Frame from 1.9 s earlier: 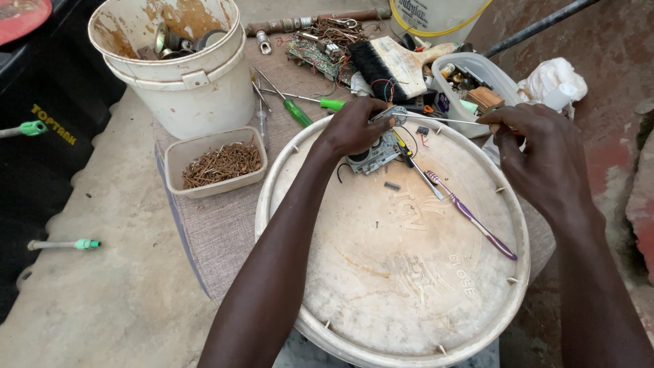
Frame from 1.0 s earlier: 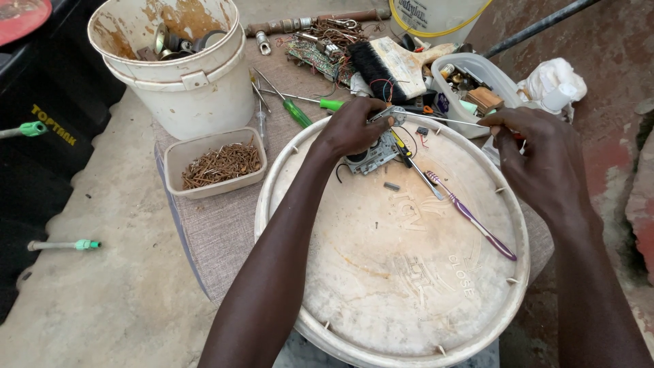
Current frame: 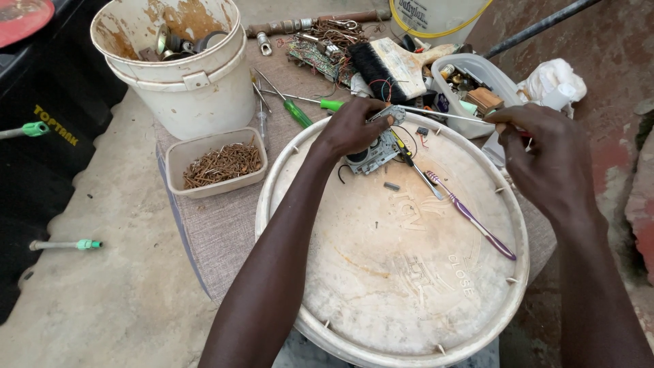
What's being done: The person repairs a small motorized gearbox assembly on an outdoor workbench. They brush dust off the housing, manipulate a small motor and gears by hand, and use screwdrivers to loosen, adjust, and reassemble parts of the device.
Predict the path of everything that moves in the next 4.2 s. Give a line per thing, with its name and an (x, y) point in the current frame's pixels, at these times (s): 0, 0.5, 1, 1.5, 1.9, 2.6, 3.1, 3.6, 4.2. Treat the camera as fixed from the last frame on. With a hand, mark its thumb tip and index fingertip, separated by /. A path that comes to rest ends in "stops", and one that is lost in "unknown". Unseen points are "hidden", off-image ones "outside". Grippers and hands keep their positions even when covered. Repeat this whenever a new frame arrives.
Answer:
long red-handled screwdriver: (472, 120) (410, 111) (380, 103) (390, 91) (388, 102) (389, 78) (392, 82) (375, 93) (370, 96)
right hand: (506, 127)/(486, 118) (404, 119)/(398, 110) (402, 109)/(390, 103) (403, 106)/(393, 103) (409, 117)/(393, 104) (402, 110)/(394, 106) (405, 110)/(394, 102) (396, 111)/(389, 103) (395, 110)/(390, 104)

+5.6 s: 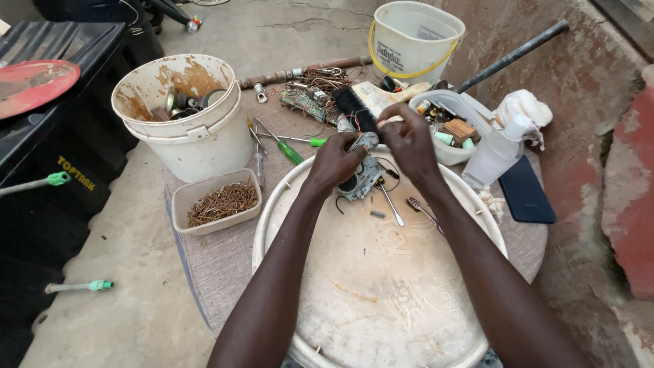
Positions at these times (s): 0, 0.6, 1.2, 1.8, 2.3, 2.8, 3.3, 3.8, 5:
grey motorized gearbox assembly: (364, 172) (368, 163) (373, 164) (372, 164) (376, 163) stops
long red-handled screwdriver: (372, 116) (406, 93) (382, 118) (376, 116) (384, 111) stops
left hand: (369, 151)/(369, 144) (370, 136)/(368, 124) (379, 139)/(379, 126) (383, 138)/(380, 125) (387, 136)/(380, 123) (381, 139)/(375, 125) (383, 138)/(379, 123) stops
right hand: (386, 128)/(377, 122) (401, 132)/(395, 123) (389, 138)/(390, 121) (388, 137)/(389, 121) (395, 132)/(394, 119) stops

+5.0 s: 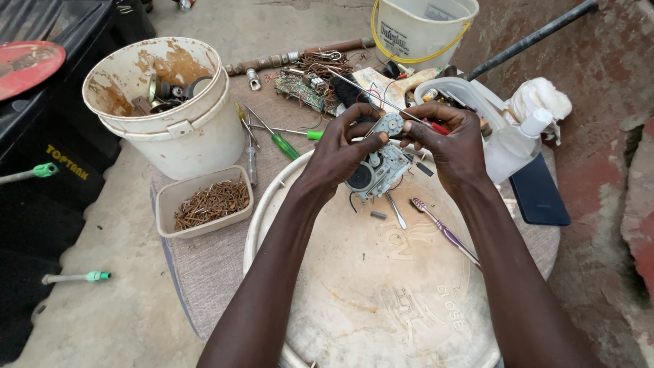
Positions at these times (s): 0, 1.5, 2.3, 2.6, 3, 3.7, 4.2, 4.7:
grey motorized gearbox assembly: (380, 164) (380, 164) (374, 162) (371, 162) (360, 162) (361, 162) (362, 163) (357, 161)
long red-handled screwdriver: (389, 103) (389, 105) (398, 100) (400, 86) (385, 123) (359, 214) (355, 211) (351, 237)
left hand: (391, 137)/(384, 116) (390, 138)/(387, 113) (381, 134)/(377, 117) (376, 135)/(372, 119) (363, 132)/(360, 118) (364, 135)/(360, 119) (368, 136)/(364, 122) (358, 136)/(354, 121)
right hand: (402, 127)/(404, 113) (402, 127)/(403, 113) (411, 122)/(408, 109) (417, 117)/(411, 107) (413, 144)/(410, 141) (373, 239)/(366, 235) (373, 232)/(363, 225) (383, 167)/(373, 154)

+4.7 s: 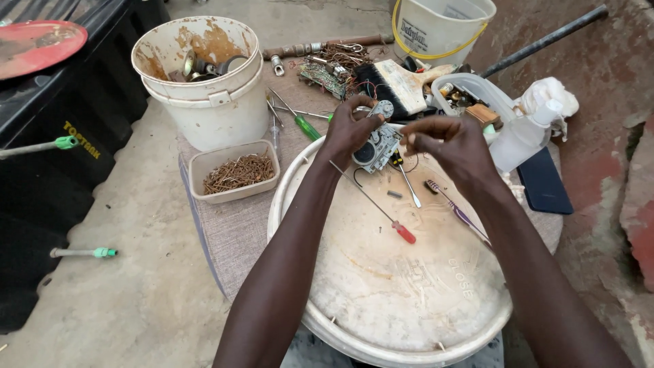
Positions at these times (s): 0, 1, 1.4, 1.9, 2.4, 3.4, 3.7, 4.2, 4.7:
right hand: (409, 141)/(399, 130) (402, 103)/(402, 93) (408, 106)/(403, 96) (398, 114)/(399, 105) (395, 116)/(396, 107) (387, 114)/(385, 107) (383, 120)/(381, 113) stops

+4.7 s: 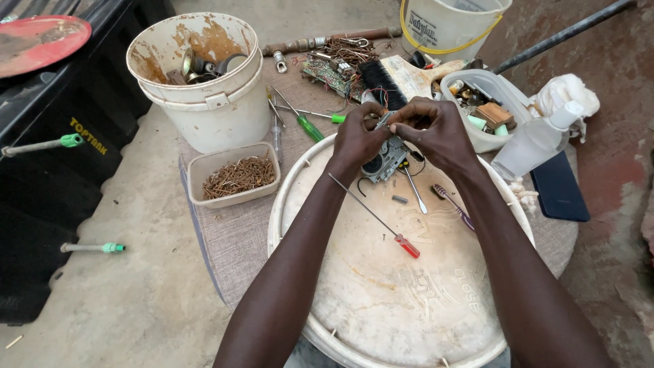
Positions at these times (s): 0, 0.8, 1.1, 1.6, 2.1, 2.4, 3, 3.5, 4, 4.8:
long red-handled screwdriver: (376, 217) (376, 217) (376, 217) (376, 217) (376, 217) (376, 217) (376, 217) (370, 221) (475, 150) (455, 131)
right hand: (388, 128)/(388, 120) (393, 121)/(392, 118) (392, 121)/(391, 118) (391, 119)/(392, 120) (389, 121)/(393, 122) (389, 119)/(388, 119) (423, 98)/(419, 92) (397, 244)/(402, 233) (503, 181)/(504, 170) (479, 136)/(474, 132)

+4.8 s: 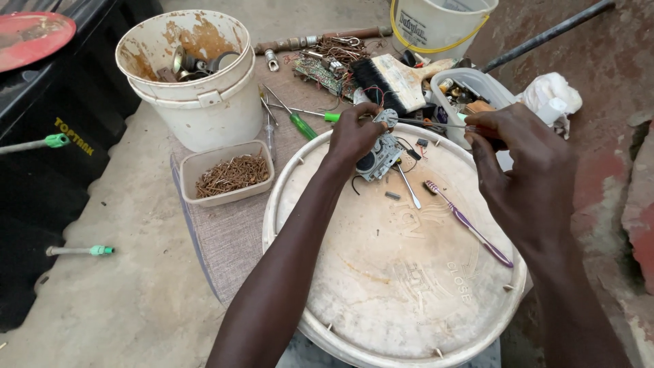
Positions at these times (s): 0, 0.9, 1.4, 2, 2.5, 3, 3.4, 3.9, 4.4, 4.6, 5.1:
long red-handled screwdriver: (450, 126) (405, 174) (402, 175) (403, 174) (403, 171) (428, 131) (427, 110) (423, 107) (418, 105) stops
right hand: (474, 130)/(469, 126) (411, 197)/(409, 196) (398, 196)/(403, 199) (402, 195)/(407, 197) (403, 192)/(408, 193) (441, 136)/(445, 133) (450, 105)/(460, 104) (431, 96)/(462, 93) (430, 103)/(449, 91) (438, 95)/(453, 97) (455, 103)/(449, 96)

